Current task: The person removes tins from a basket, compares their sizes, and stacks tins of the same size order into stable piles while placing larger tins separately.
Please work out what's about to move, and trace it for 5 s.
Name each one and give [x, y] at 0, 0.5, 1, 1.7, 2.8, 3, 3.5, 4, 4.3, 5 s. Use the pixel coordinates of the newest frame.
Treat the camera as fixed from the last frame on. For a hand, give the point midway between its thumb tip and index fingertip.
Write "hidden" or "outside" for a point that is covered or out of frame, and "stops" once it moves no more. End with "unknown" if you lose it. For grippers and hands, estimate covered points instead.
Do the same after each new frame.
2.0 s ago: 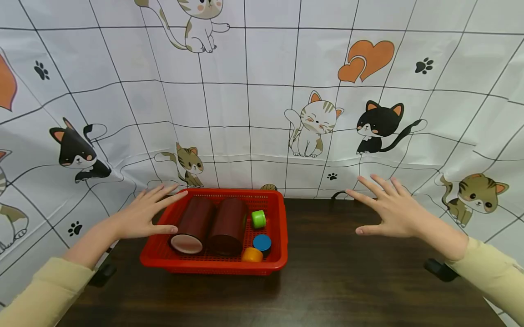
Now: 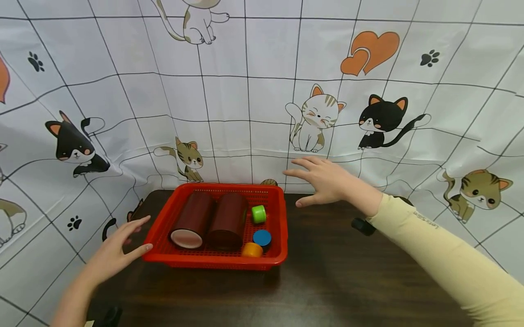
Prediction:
right hand: [286, 188] [273, 187] [261, 186] [252, 191] [251, 204] [251, 207] [252, 211] [253, 214] [252, 215] [250, 209]

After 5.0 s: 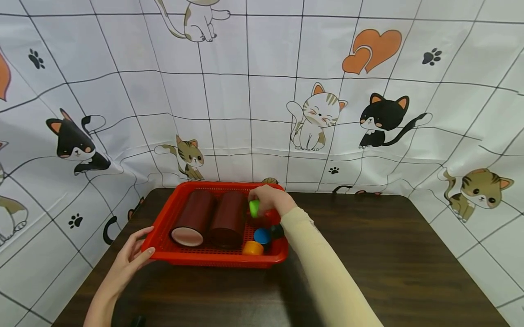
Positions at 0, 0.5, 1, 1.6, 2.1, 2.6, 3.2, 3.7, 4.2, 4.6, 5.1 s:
small green tin: [255, 208] [255, 200] [262, 192] [270, 188] [282, 186] [296, 188] [306, 195] [311, 205] [311, 214] [310, 220] [310, 229]
right hand: [251, 208] [250, 201] [255, 193] [264, 188] [275, 185] [289, 185] [299, 194] [302, 204] [302, 213] [301, 220] [301, 229]

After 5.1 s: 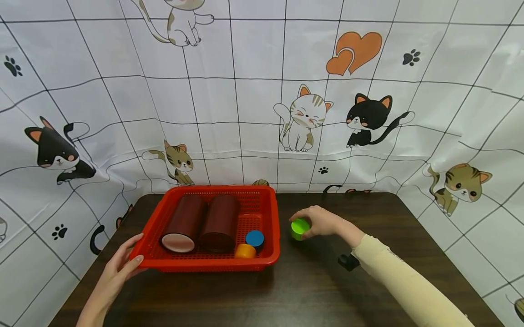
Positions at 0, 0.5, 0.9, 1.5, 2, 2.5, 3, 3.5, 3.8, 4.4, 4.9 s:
small green tin: [300, 229] [302, 241] [304, 246] stops
right hand: [292, 229] [294, 241] [296, 245] [297, 246] [297, 246] [298, 246] [297, 246] [298, 233] [295, 224] [281, 210] [261, 202]

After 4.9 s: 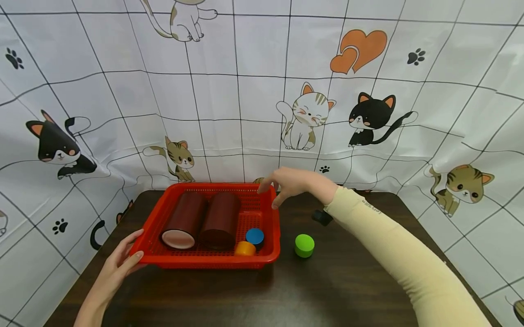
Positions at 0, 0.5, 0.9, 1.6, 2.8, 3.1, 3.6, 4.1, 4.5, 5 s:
small tin with blue lid: [255, 238] [255, 238] [255, 238] [255, 238] [251, 237] [251, 236] [249, 235] [249, 234] [249, 226] [251, 212]
right hand: [262, 201] [248, 198] [245, 203] [241, 220] [246, 237] [246, 238] [244, 237] [245, 237] [245, 228] [247, 213]

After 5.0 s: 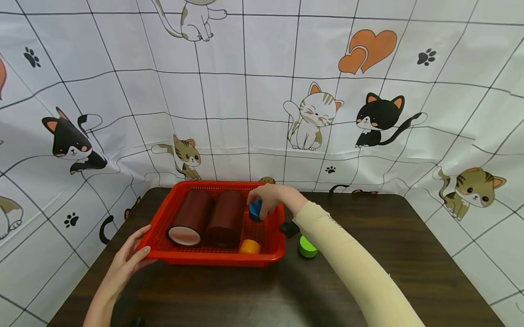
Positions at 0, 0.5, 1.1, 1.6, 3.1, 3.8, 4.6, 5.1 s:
small tin with blue lid: [256, 211] [262, 205] [279, 204] [300, 204] [311, 231] [311, 236] stops
right hand: [252, 211] [258, 206] [272, 203] [291, 203] [305, 228] [307, 234] stops

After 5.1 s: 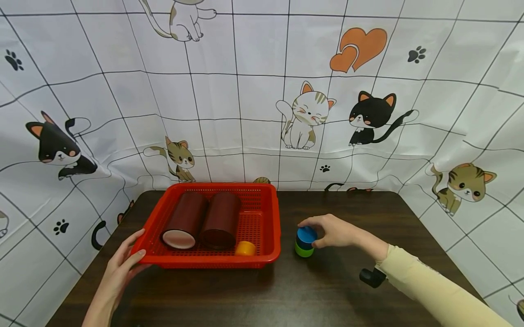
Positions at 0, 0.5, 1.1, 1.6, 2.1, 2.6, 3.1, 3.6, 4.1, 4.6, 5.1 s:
right hand: [302, 235] [302, 235] [298, 228] [284, 216] [259, 218] [247, 229] [242, 240] [242, 247] [242, 250] [242, 250] [244, 247]

